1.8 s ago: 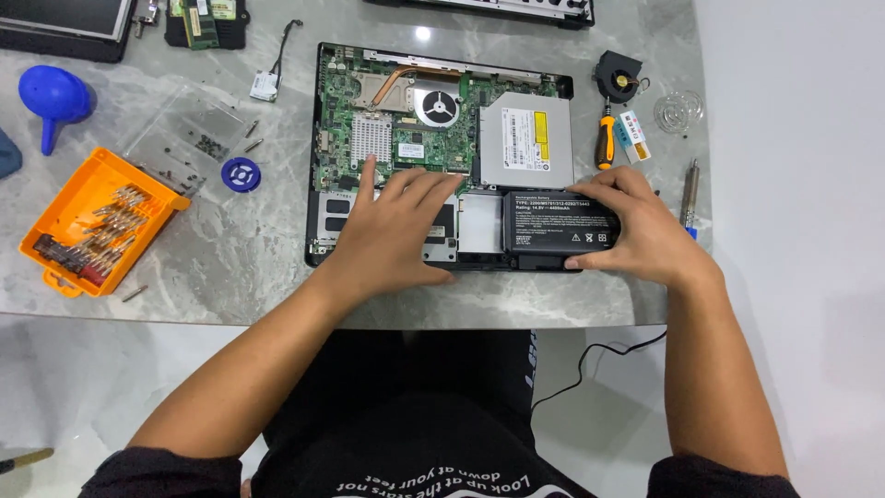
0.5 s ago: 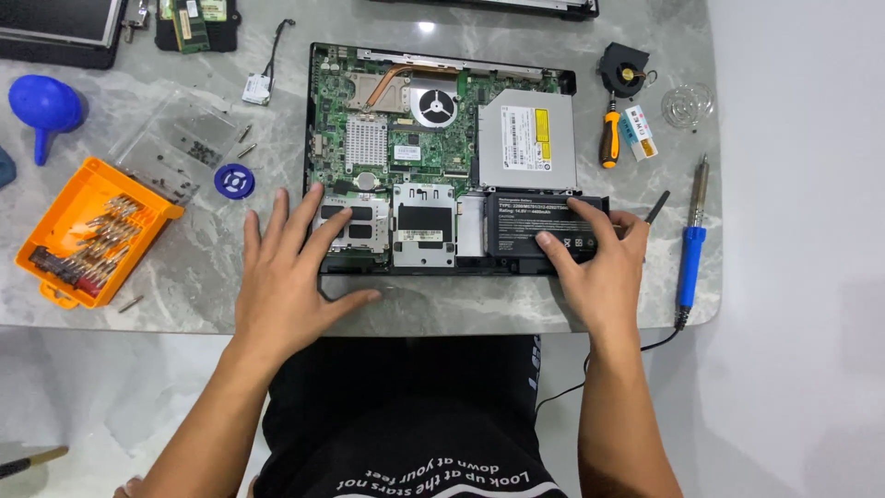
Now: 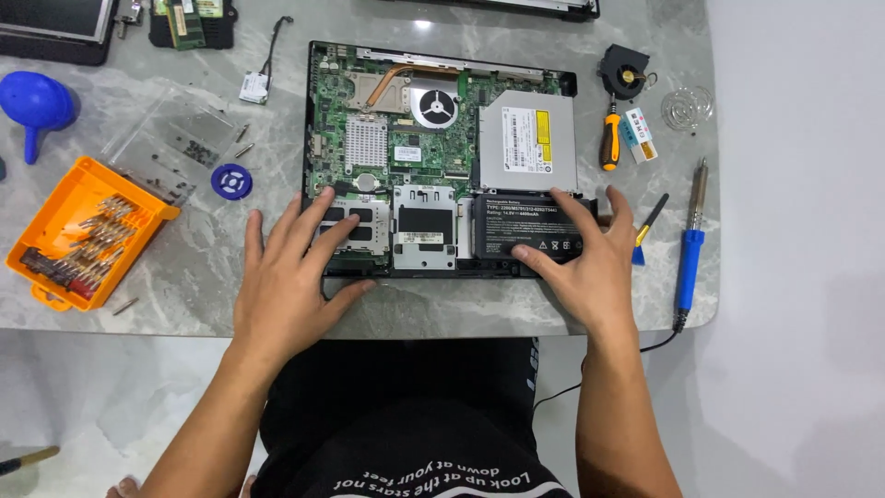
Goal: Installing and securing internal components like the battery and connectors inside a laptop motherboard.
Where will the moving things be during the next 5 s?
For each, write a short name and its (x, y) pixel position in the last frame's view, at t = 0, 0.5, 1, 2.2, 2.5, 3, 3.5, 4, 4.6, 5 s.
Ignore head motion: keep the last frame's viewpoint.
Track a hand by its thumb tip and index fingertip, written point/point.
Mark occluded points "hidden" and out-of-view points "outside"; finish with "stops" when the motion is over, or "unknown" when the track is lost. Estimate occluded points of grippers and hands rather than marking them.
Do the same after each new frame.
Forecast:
left hand: (371, 285)/(358, 219) (369, 285)/(355, 219) (369, 286)/(355, 221) (363, 279)/(346, 257) stops
right hand: (509, 254)/(556, 191) (470, 250)/(515, 197) (472, 246)/(513, 200) (543, 223)/(594, 208) (569, 205)/(592, 211) (598, 202)/(593, 210) (595, 202)/(589, 212) (577, 206)/(588, 210) (527, 209)/(592, 204) (518, 212)/(589, 200)

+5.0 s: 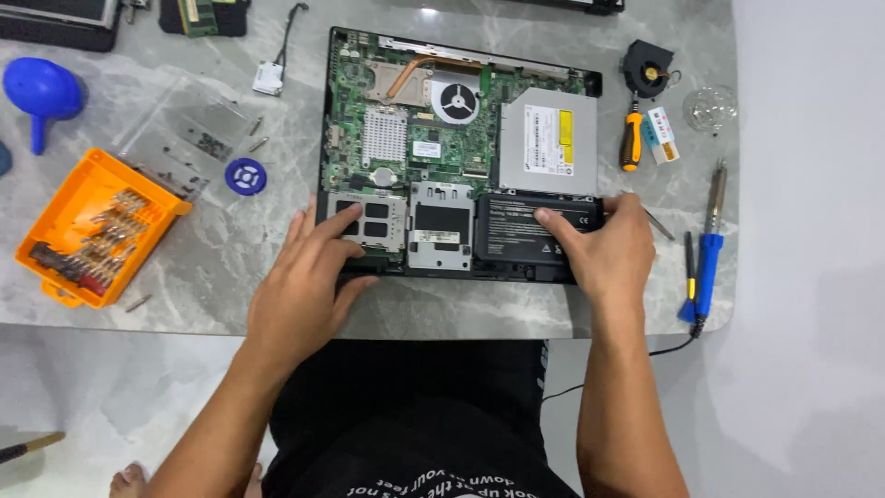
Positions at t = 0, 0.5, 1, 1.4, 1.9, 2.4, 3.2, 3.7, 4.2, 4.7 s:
left hand: (376, 279)/(358, 257) (379, 276)/(351, 228) (382, 282)/(376, 228) (407, 289)/(402, 227) (412, 283)/(413, 228) (406, 287)/(400, 236) (409, 281)/(400, 230) (411, 280)/(401, 236) (322, 206)/(323, 195) (270, 98)/(259, 60)
right hand: (536, 215)/(607, 204) (529, 235)/(601, 203) (457, 284)/(494, 216) (454, 295)/(476, 227) (446, 282)/(472, 223) (448, 286)/(479, 227) (460, 281)/(481, 233) (463, 282)/(480, 234) (462, 286)/(478, 238) (465, 283)/(477, 244)

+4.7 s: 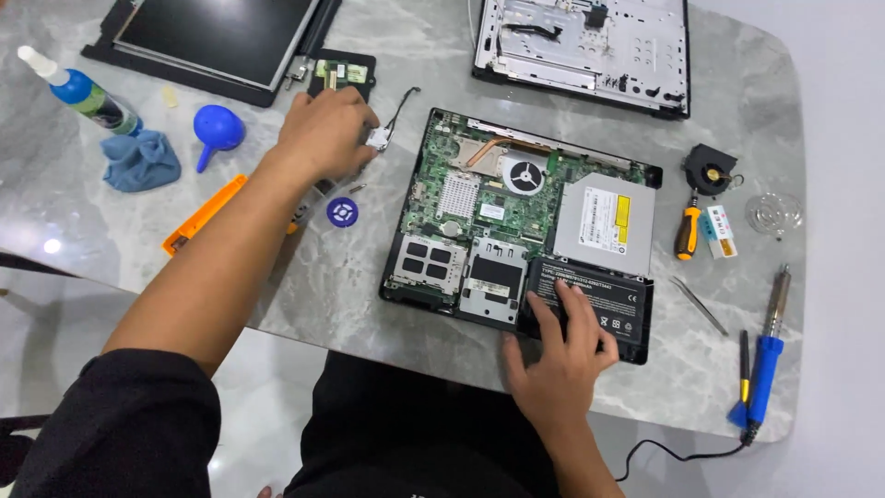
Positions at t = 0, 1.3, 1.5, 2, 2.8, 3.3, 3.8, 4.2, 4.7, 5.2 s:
small white circuit module with black cable: (378, 138) (581, 231) (582, 233) (550, 210) (545, 210) (545, 212) (542, 214) stops
left hand: (376, 154)/(374, 125) (588, 244)/(581, 209) (590, 243)/(580, 211) (538, 223)/(542, 195) (537, 222)/(537, 197) (545, 232)/(535, 199) (556, 159)/(532, 177) (544, 166)/(534, 172) (545, 159)/(537, 170) (546, 159)/(541, 172)
right hand: (512, 334)/(528, 299) (594, 247)/(599, 219) (597, 248)/(600, 222) (626, 229)/(640, 197) (585, 162)/(581, 144) (572, 164)/(572, 151) (580, 162)/(583, 155) stops

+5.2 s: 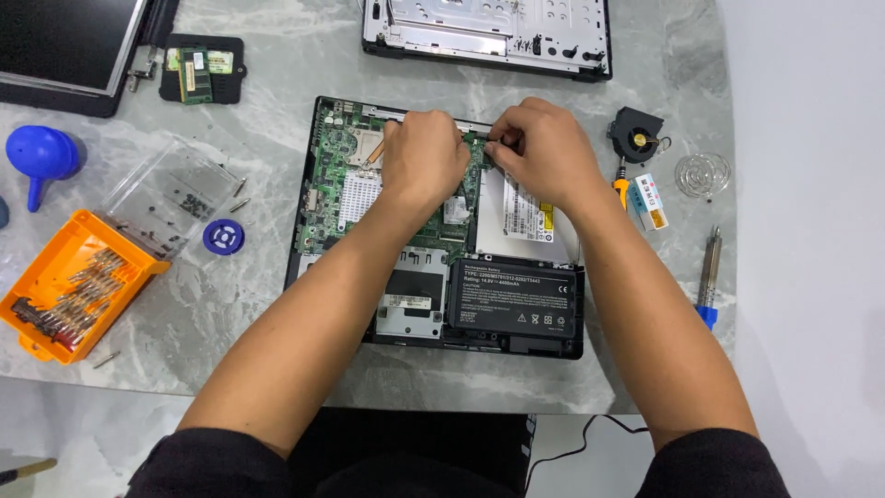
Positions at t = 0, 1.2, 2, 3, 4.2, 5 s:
left hand: (457, 149)/(455, 164) (459, 148)/(454, 163) (456, 147)/(449, 168) (456, 150)/(454, 162) (450, 146)/(460, 149) (451, 142)/(461, 143)
right hand: (494, 147)/(494, 137) (494, 146)/(493, 136) (495, 147)/(493, 138) (493, 148)/(487, 141) (492, 151)/(478, 142) (497, 158)/(476, 135)

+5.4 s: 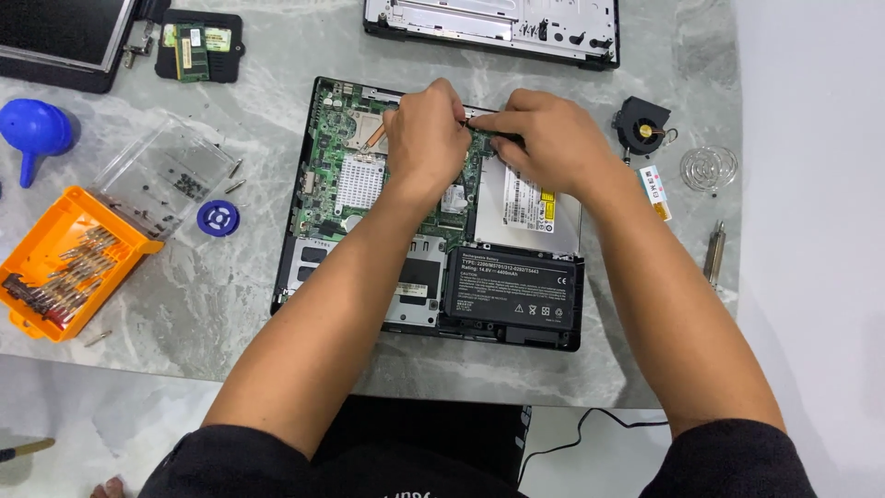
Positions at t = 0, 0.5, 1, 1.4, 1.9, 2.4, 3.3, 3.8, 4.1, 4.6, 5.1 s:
left hand: (444, 131)/(459, 120) (444, 129)/(453, 110) (448, 131)/(457, 112) (456, 129)/(462, 109) (455, 132)/(468, 114) (449, 135)/(468, 128) (472, 145)/(465, 125) (464, 150)/(459, 116) (464, 151)/(457, 114) (471, 192)/(467, 150) (198, 276)/(196, 256)
right hand: (500, 145)/(475, 122) (500, 140)/(472, 123) (505, 136)/(473, 122) (511, 135)/(506, 104) (508, 136)/(501, 110) (514, 134)/(495, 117) (499, 139)/(479, 126) (498, 137)/(475, 126) (498, 137)/(476, 126) (485, 127)/(473, 113) (275, 243)/(263, 222)

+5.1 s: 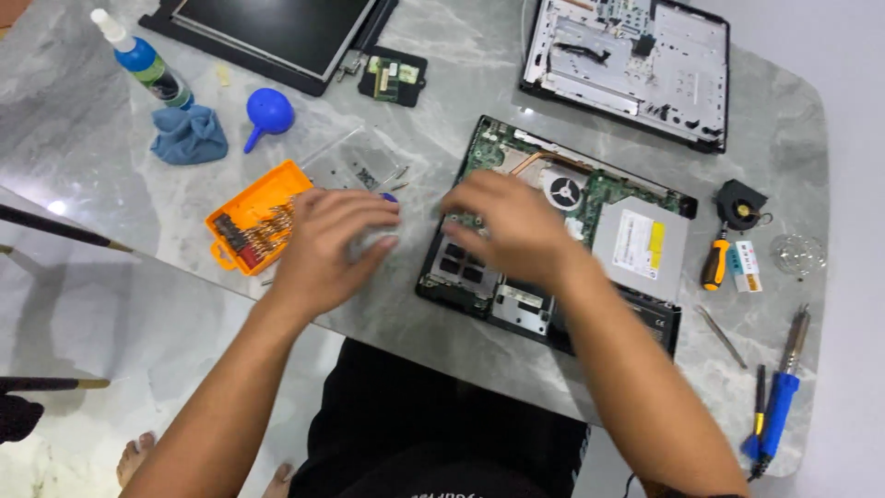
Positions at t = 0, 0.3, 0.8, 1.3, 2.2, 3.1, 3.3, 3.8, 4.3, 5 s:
left hand: (395, 241)/(403, 224) (318, 217)/(307, 188) (309, 243)/(274, 172) (433, 305)/(438, 259) (566, 240)/(602, 196) (565, 239)/(594, 204) (564, 240)/(596, 208) (564, 241)/(595, 206) (560, 239)/(593, 203) (564, 240)/(581, 219)
right hand: (449, 230)/(444, 211) (390, 248)/(378, 207) (385, 279)/(386, 226) (656, 358)/(693, 336) (702, 345)/(717, 331) (703, 343)/(716, 330) (700, 342)/(714, 327) (609, 262)/(610, 252) (586, 242)/(589, 242) (594, 250)/(588, 243)

